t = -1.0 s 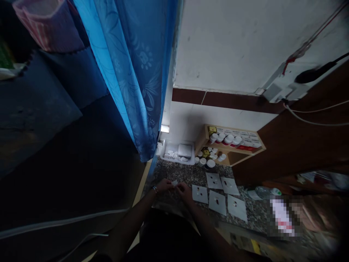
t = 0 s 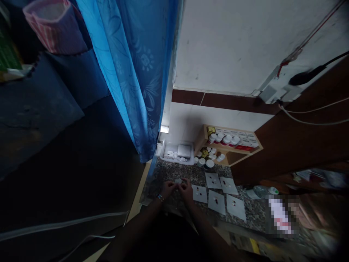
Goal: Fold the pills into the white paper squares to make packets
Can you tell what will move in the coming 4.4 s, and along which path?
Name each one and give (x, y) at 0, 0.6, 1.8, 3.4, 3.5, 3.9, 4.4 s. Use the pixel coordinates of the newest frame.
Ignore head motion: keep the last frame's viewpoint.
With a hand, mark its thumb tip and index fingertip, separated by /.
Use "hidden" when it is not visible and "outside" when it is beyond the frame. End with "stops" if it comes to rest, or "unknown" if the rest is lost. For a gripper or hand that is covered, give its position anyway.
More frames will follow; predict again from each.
left hand: (178, 184)/(176, 188) (178, 188)/(174, 190) (177, 187)/(176, 187) (178, 185)/(179, 187) (178, 185)/(179, 187) (181, 180)/(177, 178) (179, 178)/(176, 182)
right hand: (178, 184)/(181, 180) (176, 188)/(177, 188) (176, 185)/(177, 188) (179, 184)/(177, 183) (179, 184)/(176, 183) (180, 180)/(182, 173) (179, 180)/(179, 184)

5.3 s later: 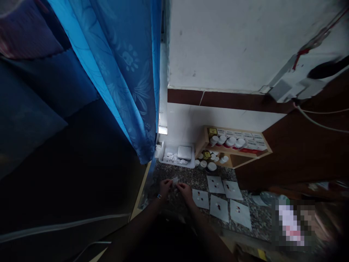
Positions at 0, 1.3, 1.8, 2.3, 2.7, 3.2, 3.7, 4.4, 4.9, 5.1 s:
white paper square with pills: (201, 199) (200, 199) (177, 196) (176, 193) (176, 194) (177, 197) (178, 195) stops
left hand: (172, 178)/(172, 182) (174, 191)/(176, 192) (173, 209)/(175, 202) unknown
right hand: (177, 182)/(176, 186) (196, 211)/(193, 207) (177, 214)/(175, 209) (174, 201)/(172, 197) (180, 201)/(175, 196) (184, 203)/(179, 200) (183, 204)/(179, 202) (182, 196)/(181, 197) stops

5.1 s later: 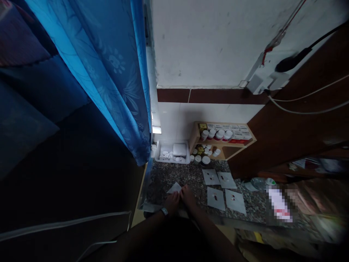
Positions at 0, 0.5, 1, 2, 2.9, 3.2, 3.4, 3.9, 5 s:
left hand: (178, 202)/(180, 195) (180, 206)/(180, 193) (178, 199)/(178, 191) (177, 201)/(177, 203) (176, 198)/(177, 198) (173, 191)/(176, 193) (173, 190)/(175, 186) (174, 189)/(174, 184) (173, 188)/(174, 187)
right hand: (182, 191)/(180, 192) (183, 195)/(178, 190) (184, 202)/(177, 193) (181, 197)/(178, 194) (182, 199)/(176, 193) (180, 192)/(177, 192) (179, 191)/(177, 191) (179, 190)/(179, 191) (182, 188)/(181, 187)

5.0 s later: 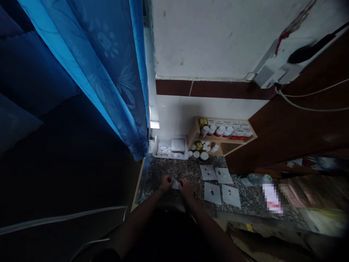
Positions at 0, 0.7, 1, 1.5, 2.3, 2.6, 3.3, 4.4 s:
right hand: (180, 183)/(178, 182) (179, 185)/(176, 185) (179, 184)/(177, 182) (179, 186)/(178, 184) (173, 183)/(175, 182) (173, 182)/(175, 183) (173, 182)/(174, 183) (173, 179)/(174, 182)

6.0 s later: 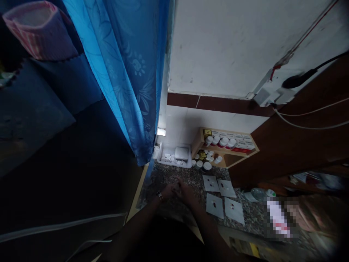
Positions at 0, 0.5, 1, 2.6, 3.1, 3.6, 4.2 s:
white paper square with pills: (177, 187) (178, 189) (176, 191) (177, 195) (178, 193) (175, 187) (176, 185)
left hand: (178, 195)/(177, 195) (178, 190)/(176, 195) (176, 187)/(176, 192) stops
right hand: (176, 191)/(174, 183) (180, 186)/(179, 186) (179, 189)/(178, 190) (176, 193)/(177, 196) (176, 188)/(178, 194) (178, 188)/(176, 189) (177, 190)/(176, 192)

